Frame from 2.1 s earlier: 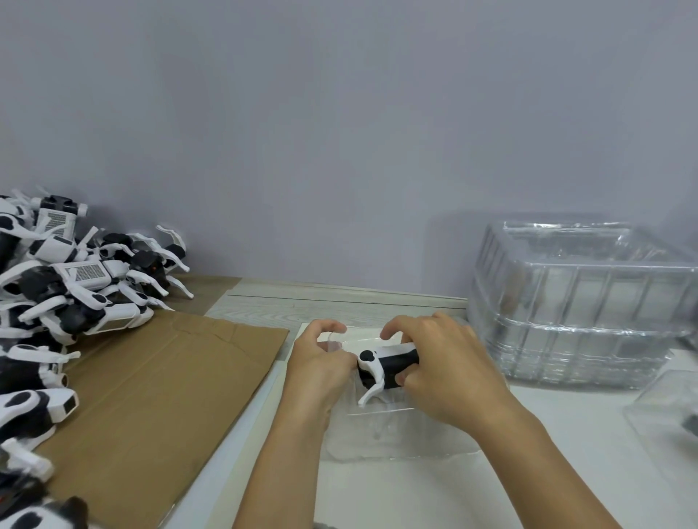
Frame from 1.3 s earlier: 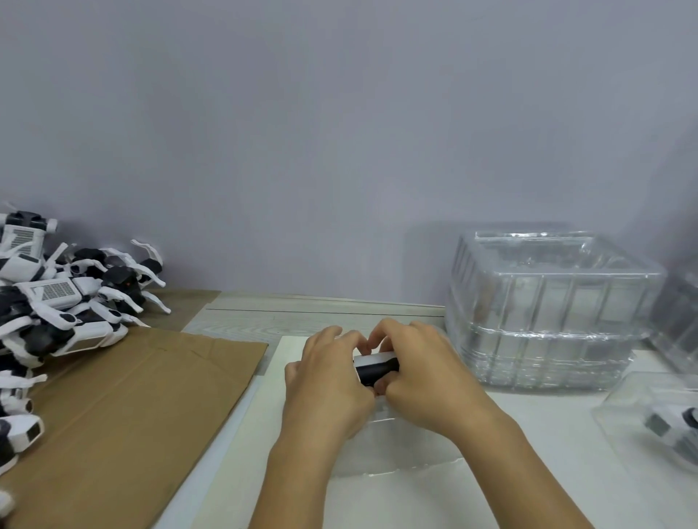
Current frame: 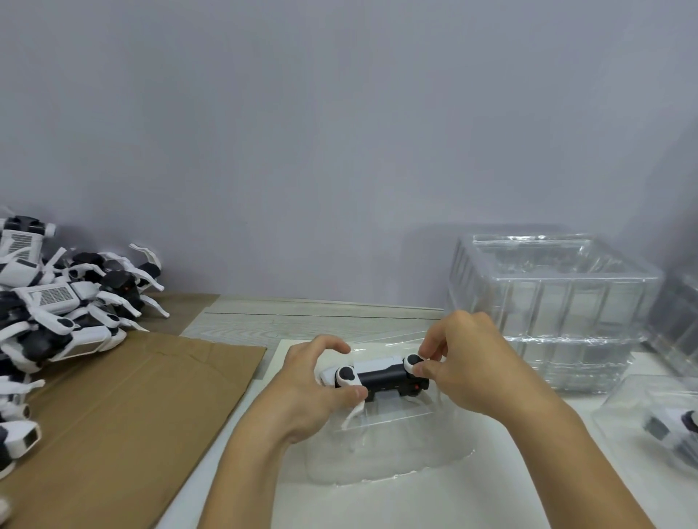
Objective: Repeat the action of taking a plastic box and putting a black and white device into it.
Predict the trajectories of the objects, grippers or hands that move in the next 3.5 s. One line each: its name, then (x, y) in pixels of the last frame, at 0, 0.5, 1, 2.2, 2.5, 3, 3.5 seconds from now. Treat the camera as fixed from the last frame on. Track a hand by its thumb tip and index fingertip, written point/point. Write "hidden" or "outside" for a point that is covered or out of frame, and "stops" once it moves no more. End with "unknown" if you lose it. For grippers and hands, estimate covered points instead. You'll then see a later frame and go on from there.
black and white robot dog toy: (378, 377) (382, 380) (376, 368) (355, 353) (354, 345) (316, 290) (321, 281)
clear plastic tray: (387, 414) (387, 414) (376, 394) (351, 365) (354, 356) (339, 304) (295, 284)
left hand: (365, 382)/(354, 348) (346, 351)/(327, 332) (331, 336)/(332, 320) (333, 332)/(315, 296) (320, 330)/(298, 294) (282, 307)/(293, 291) (325, 320)/(350, 311)
right hand: (407, 361)/(420, 358) (405, 355)/(408, 340) (361, 363)/(367, 308) (379, 356)/(394, 290) (383, 331)/(397, 275) (433, 278)/(394, 263) (350, 290)/(339, 241)

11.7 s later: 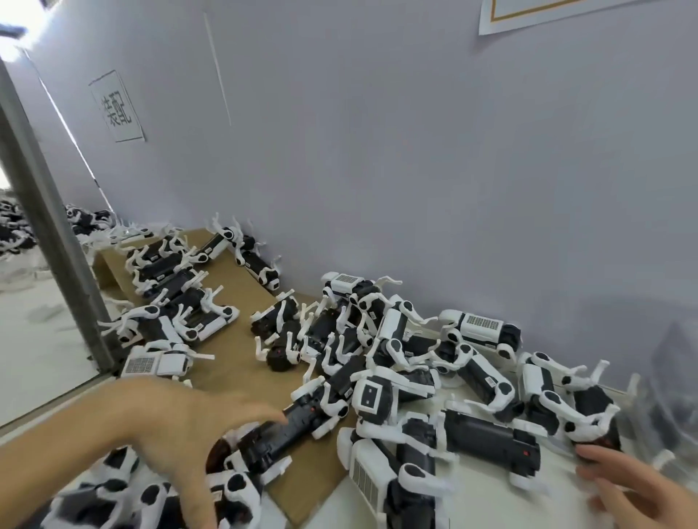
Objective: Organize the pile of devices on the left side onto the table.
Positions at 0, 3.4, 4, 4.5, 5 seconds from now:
black and white robot dog toy: (491, 441) hidden (530, 460) (527, 460) hidden
black and white robot dog toy: hidden hidden (306, 525) (378, 346) (396, 351)

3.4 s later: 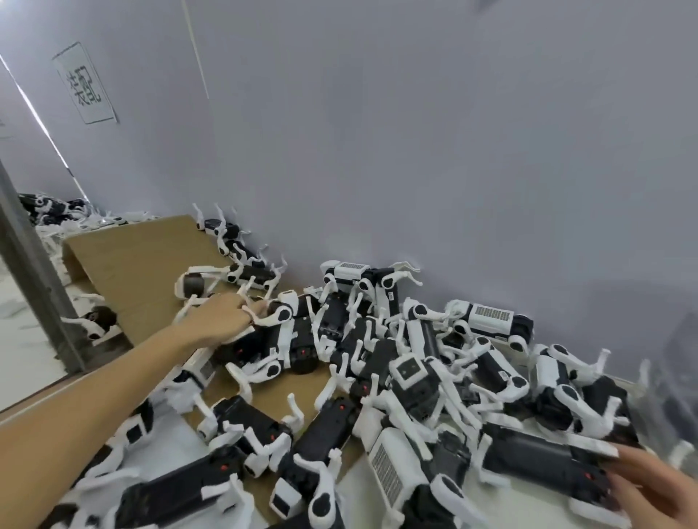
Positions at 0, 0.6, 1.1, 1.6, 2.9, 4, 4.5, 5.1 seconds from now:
black and white robot dog toy: hidden outside (373, 340) (389, 346) stops

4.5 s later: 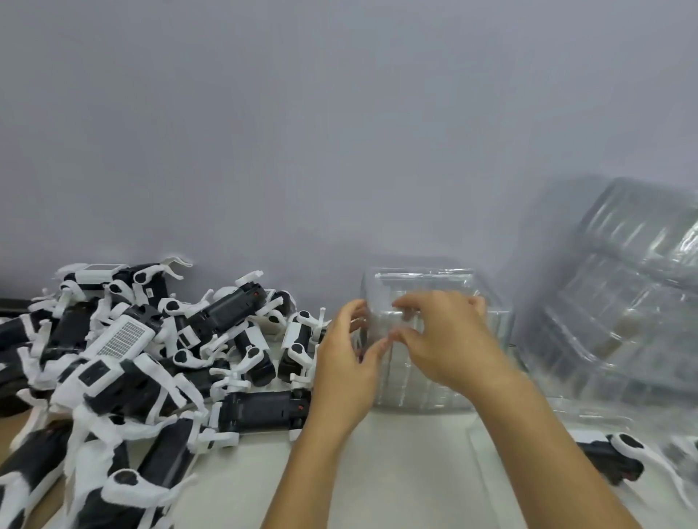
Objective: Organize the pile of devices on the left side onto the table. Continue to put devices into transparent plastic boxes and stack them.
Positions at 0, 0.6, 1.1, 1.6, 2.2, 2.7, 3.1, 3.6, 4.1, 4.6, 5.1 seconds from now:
clear plastic tray: hidden hidden hidden hidden hidden (423, 296) (466, 232) (425, 197) (275, 253) (301, 302) (350, 403)
stack of clear plastic trays: (436, 338) (444, 337) (443, 324) (441, 325) (443, 326) (443, 325) (452, 325) (430, 332) stops
left hand: (389, 338)/(373, 300) (406, 341)/(373, 305) (378, 316)/(382, 310) (386, 315)/(402, 316) (386, 321)/(400, 320) (382, 315)/(399, 320) (377, 319)/(393, 326) (352, 252)/(366, 290) (319, 299)/(328, 306) (208, 300)/(232, 281) (245, 353)/(240, 328)
right hand: (390, 324)/(388, 304) (403, 303)/(403, 296) (420, 285)/(420, 264) (422, 290)/(424, 266) (424, 292)/(424, 270) (423, 288)/(423, 265) (475, 206)/(475, 188) (443, 179)/(444, 151) (329, 253)/(311, 220) (305, 360)/(301, 324) (378, 344)/(370, 312)

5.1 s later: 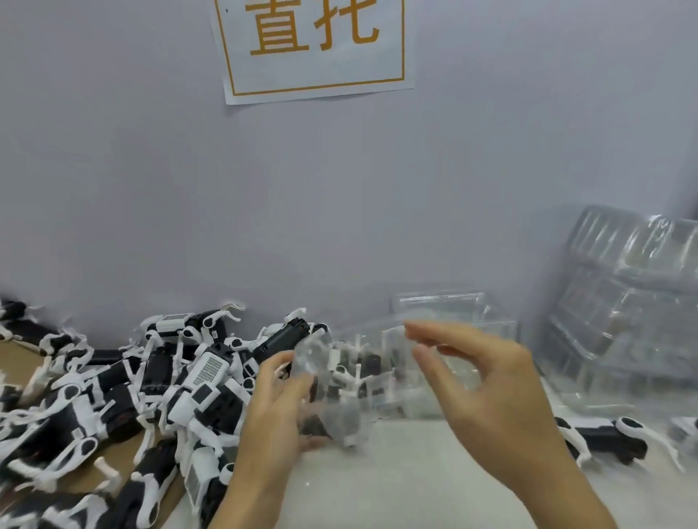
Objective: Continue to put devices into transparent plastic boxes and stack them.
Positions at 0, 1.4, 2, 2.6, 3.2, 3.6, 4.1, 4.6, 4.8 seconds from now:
black and white robot dog toy: (321, 424) (321, 424) (335, 422) (313, 365) (304, 361) (347, 373) (372, 381) (407, 360) (369, 384)
clear plastic tray: (398, 376) (414, 526) (400, 522) stops
left hand: (313, 368)/(309, 350) (336, 444)/(354, 447) (340, 407)/(359, 403) (328, 402)/(324, 363) (355, 374)/(347, 379) (374, 391)/(352, 347) (373, 402)/(366, 361) (345, 362)/(333, 333) (332, 358)/(348, 363)
right hand: (409, 348)/(401, 327) (459, 453)/(441, 418) (451, 455)/(443, 450) (448, 439)/(437, 426) (427, 410)/(419, 396) (407, 343)/(375, 356) (361, 408)/(365, 374) (422, 381)/(413, 353) (388, 418)/(375, 380)

